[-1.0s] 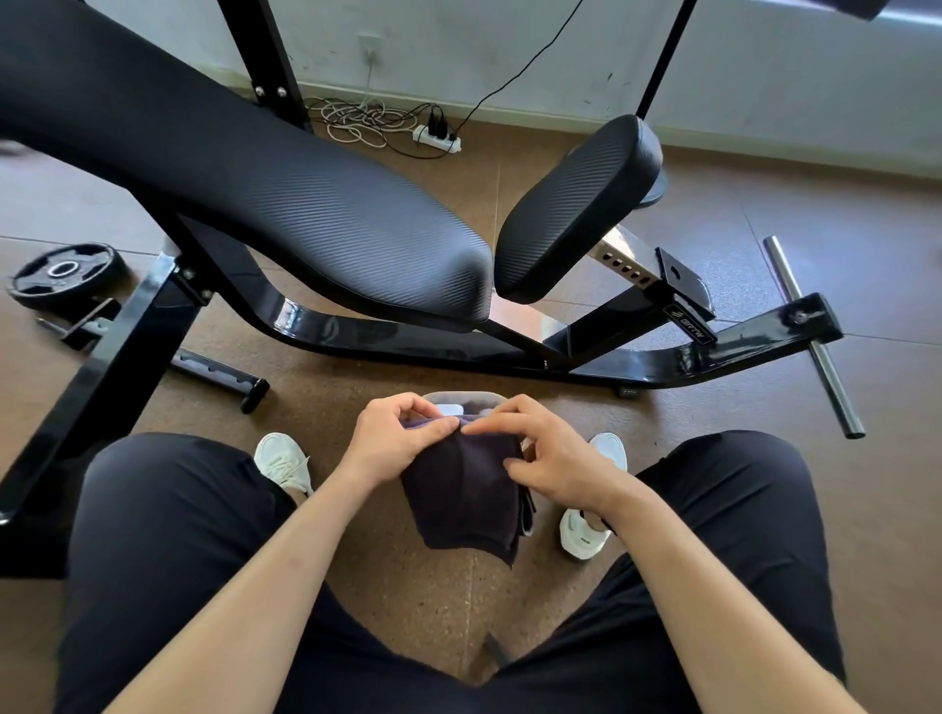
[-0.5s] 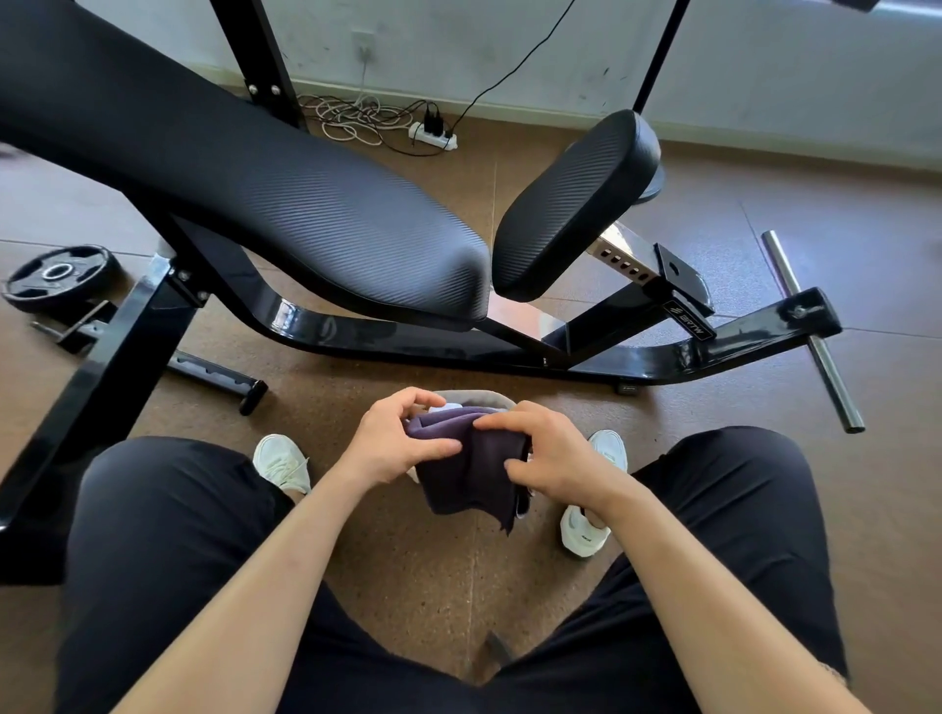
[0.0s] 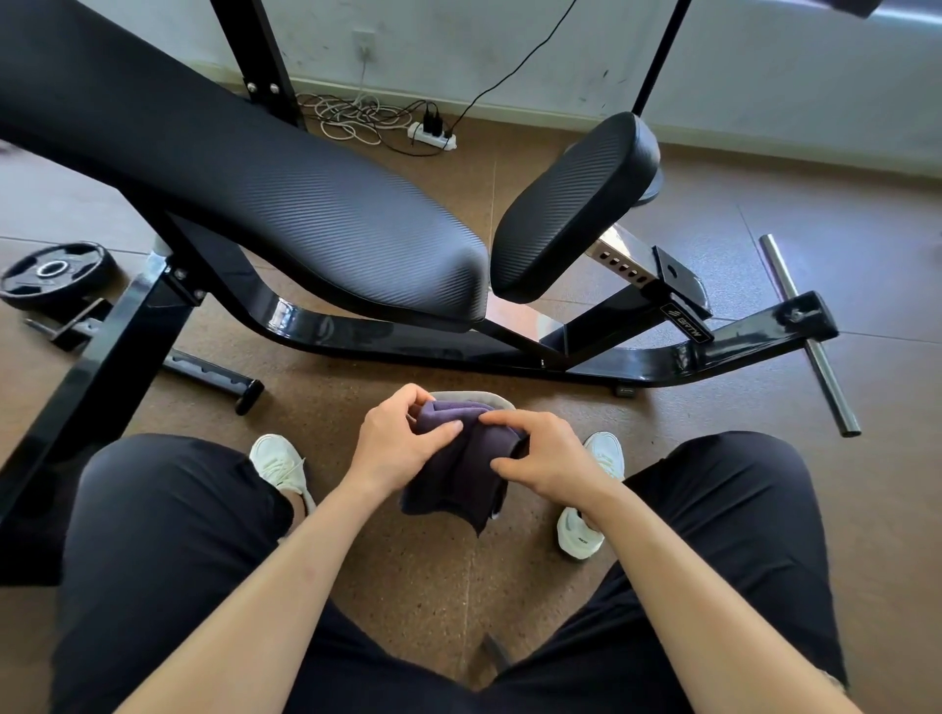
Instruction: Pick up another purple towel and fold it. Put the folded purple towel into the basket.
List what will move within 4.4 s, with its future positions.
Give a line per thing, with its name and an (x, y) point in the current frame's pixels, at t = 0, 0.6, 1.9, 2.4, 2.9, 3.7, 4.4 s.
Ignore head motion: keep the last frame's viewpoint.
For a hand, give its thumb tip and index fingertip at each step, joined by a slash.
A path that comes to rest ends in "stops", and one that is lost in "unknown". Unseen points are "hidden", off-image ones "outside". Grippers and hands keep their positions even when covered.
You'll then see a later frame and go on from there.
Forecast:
purple towel: (464, 461) (481, 431) (487, 425) (486, 434) (485, 456) (474, 435) (472, 431)
left hand: (456, 424)/(437, 412) (461, 445)/(482, 414) (496, 423)/(467, 383) (492, 434)/(471, 390) (490, 460)/(477, 433) (456, 464)/(452, 432) (451, 468)/(450, 433)
right hand: (497, 460)/(481, 412) (484, 429)/(493, 390) (487, 433)/(519, 361) (479, 452)/(499, 390) (485, 461)/(490, 429) (480, 447)/(478, 413) (465, 452)/(474, 417)

